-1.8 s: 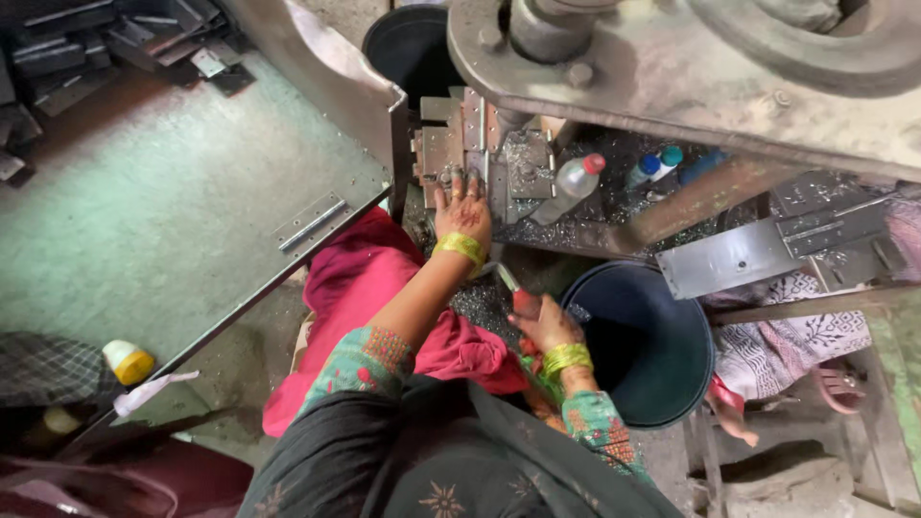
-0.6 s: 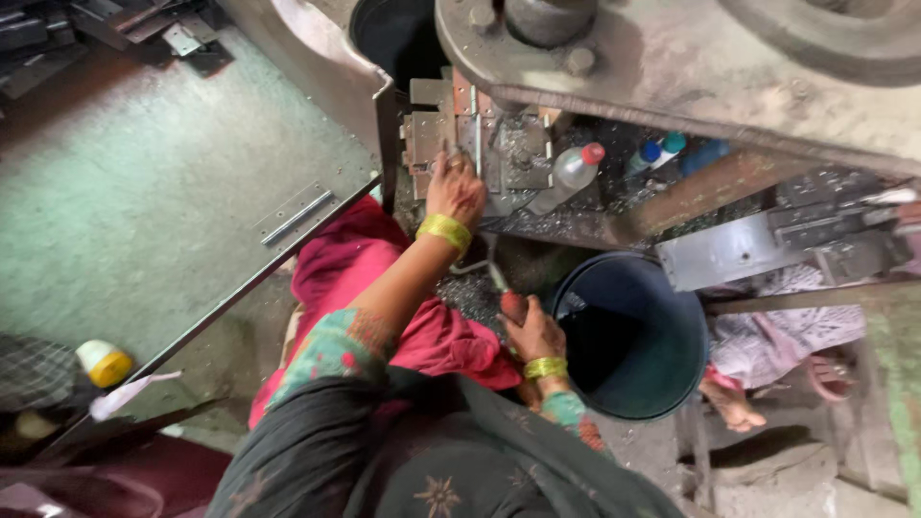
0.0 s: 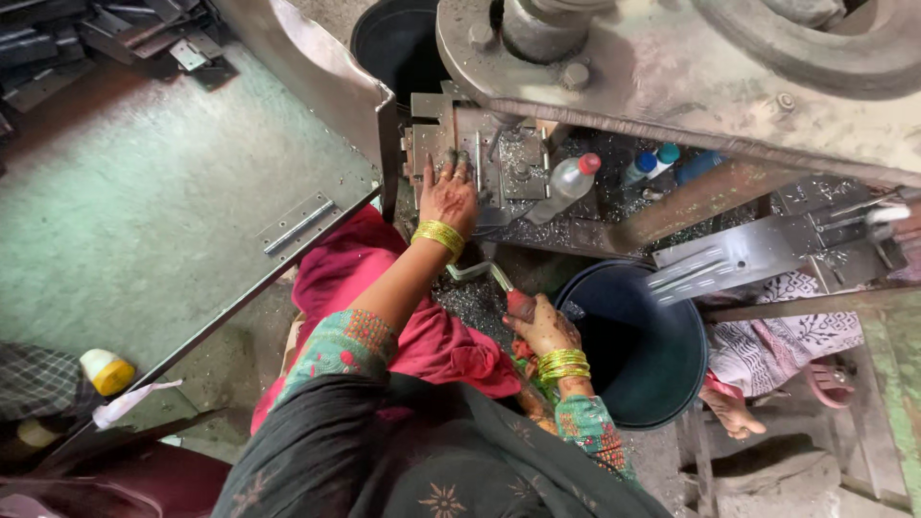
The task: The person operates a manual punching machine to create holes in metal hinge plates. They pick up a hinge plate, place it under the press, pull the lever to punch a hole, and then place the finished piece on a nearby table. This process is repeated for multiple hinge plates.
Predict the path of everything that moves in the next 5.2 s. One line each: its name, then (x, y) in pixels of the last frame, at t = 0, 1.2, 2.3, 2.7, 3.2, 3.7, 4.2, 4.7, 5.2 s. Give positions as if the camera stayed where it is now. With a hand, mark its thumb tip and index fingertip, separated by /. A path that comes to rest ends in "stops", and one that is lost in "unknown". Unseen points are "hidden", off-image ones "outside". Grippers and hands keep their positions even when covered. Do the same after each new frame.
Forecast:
steel hinge: (476, 158) (476, 133) (500, 224) (485, 197) (478, 174) (474, 153) (476, 138) (470, 121) (474, 123)
left hand: (480, 193)/(469, 175) (473, 171)/(469, 163) (487, 228)/(498, 212) (484, 207)/(479, 198) (479, 206)/(475, 176) (479, 197)/(469, 179) (477, 184)/(476, 158) (477, 168)/(470, 144) (477, 163)/(470, 144)

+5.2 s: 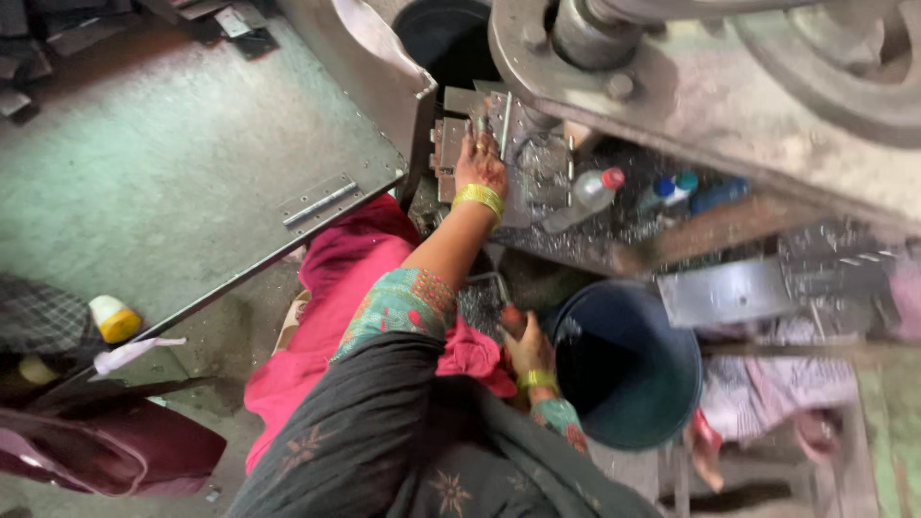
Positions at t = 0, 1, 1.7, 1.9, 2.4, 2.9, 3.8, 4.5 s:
steel hinge: (504, 125) (504, 125) (504, 125) (504, 125) (504, 125) (502, 97) hidden hidden
steel hinge: (319, 203) (312, 170) (374, 177) (485, 177) (501, 174) (501, 154) (503, 128) (543, 170)
left hand: (500, 166)/(495, 147) (314, 187)/(293, 158) (365, 186)/(361, 167) (469, 202)/(467, 193) (499, 207)/(498, 179) (499, 195)/(493, 173) (495, 160)/(494, 135) (532, 201)/(534, 193)

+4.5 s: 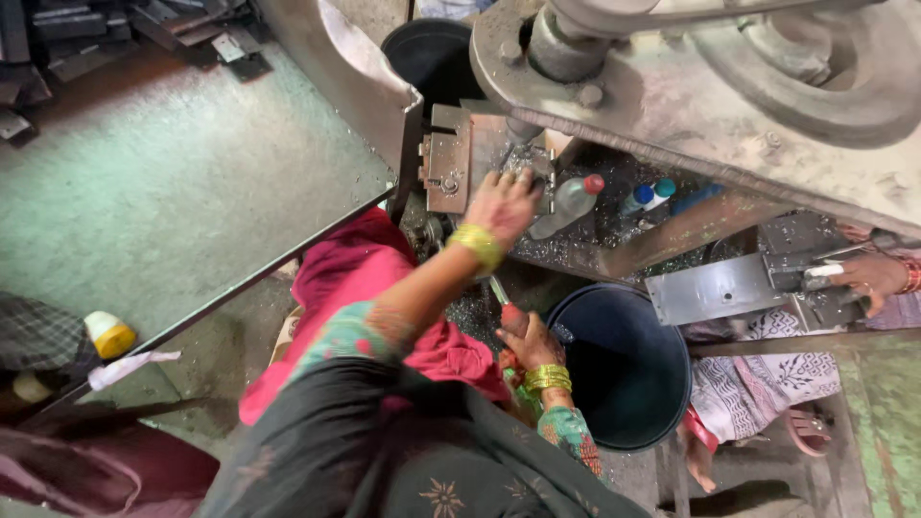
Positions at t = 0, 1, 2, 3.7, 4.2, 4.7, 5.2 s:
metal lever with red handle: (499, 292) (498, 287) (499, 287) (434, 212) (434, 212) (434, 212) (478, 256)
steel hinge: (527, 180) (490, 178) (487, 139) stops
steel hinge: hidden hidden hidden hidden hidden (246, 40) (306, 160)
steel hinge: hidden hidden hidden hidden hidden (212, 116) (244, 236)
steel hinge: hidden hidden hidden (290, 83) (328, 180) stops
left hand: (518, 210)/(520, 202) (485, 212)/(479, 199) (485, 174)/(478, 154) (263, 95)/(259, 88) (265, 34)/(239, 1) (273, 89)/(277, 66) (328, 205)/(306, 182)

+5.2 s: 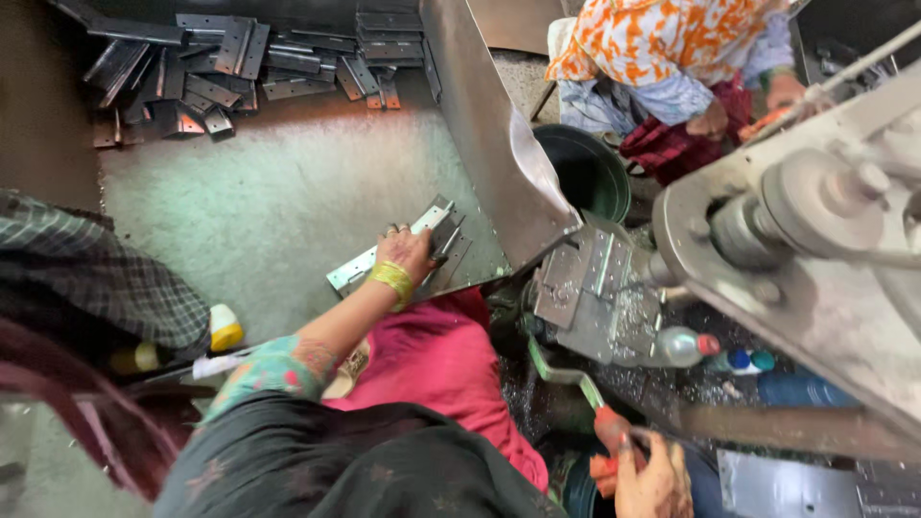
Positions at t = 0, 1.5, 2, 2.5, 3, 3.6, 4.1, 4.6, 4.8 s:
metal lever with red handle: (589, 388) (567, 411) (575, 412) (578, 404) (573, 406) (583, 415) (586, 414) (566, 412) (580, 408)
steel hinge: (606, 265) (606, 265) (614, 236) hidden hidden hidden hidden hidden hidden
steel hinge: hidden (597, 307) (599, 289) (602, 279) (606, 259) (595, 361) (592, 329) (597, 307) (599, 289)
left hand: (434, 266)/(423, 239) (565, 328)/(567, 306) (574, 313)/(570, 303) (576, 307)/(570, 295) (584, 280)/(584, 258) (568, 361)/(584, 348) (571, 347)/(579, 316) (572, 332)/(574, 308) (591, 306)/(588, 281)
right hand: (621, 445)/(633, 435) (543, 456)/(581, 437) (554, 459)/(589, 440) (556, 465)/(591, 446) (559, 465)/(582, 448) (561, 458)/(583, 441) (564, 456)/(598, 434) (543, 456)/(577, 436) (563, 468)/(592, 446)

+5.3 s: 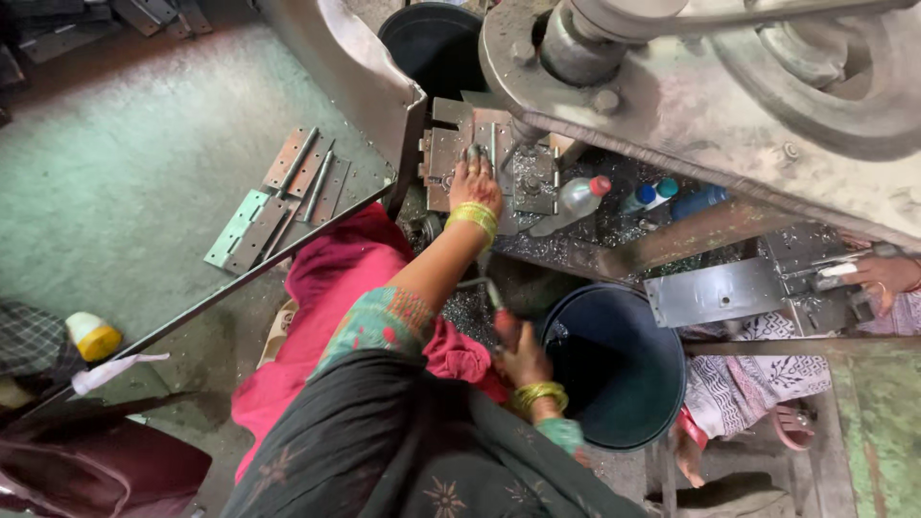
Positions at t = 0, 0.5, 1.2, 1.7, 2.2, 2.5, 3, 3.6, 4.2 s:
steel hinge: (491, 150) (492, 133) (491, 132) (491, 132) (491, 132) (492, 114) (480, 97) hidden hidden
steel hinge: (296, 160) (296, 160) (315, 148) (468, 198) (491, 177) (489, 168) (490, 164) (492, 149) (489, 143)
left hand: (491, 183)/(486, 166) (499, 168)/(496, 145) (298, 159)/(285, 140) (449, 222)/(443, 202) (481, 211)/(482, 190) (481, 209)/(475, 197) (485, 206)/(480, 189) (485, 190)/(485, 167) (482, 193)/(481, 174)

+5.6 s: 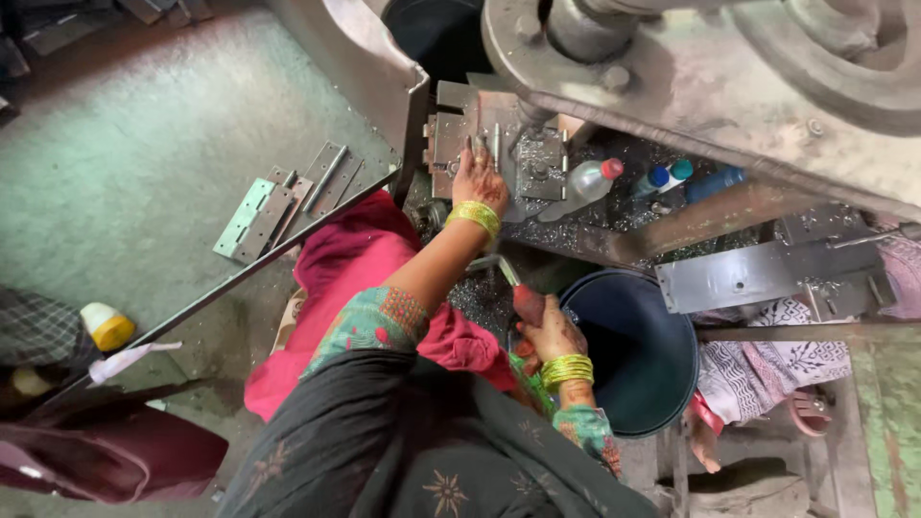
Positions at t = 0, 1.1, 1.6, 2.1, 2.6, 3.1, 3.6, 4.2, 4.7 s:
steel hinge: (497, 151) (499, 116) (497, 117) (497, 117) (497, 117) (497, 117) (497, 117) (498, 94) (491, 85)
steel hinge: (252, 219) (252, 219) (252, 219) (254, 208) (257, 201) (490, 178) (499, 166) (496, 149) (496, 150)
left hand: (497, 185)/(488, 173) (501, 142)/(495, 118) (303, 175)/(287, 153) (264, 224)/(256, 209) (246, 220)/(244, 199) (482, 193)/(485, 160) (500, 208)/(493, 183) (497, 185)/(490, 163) (490, 195)/(477, 195)

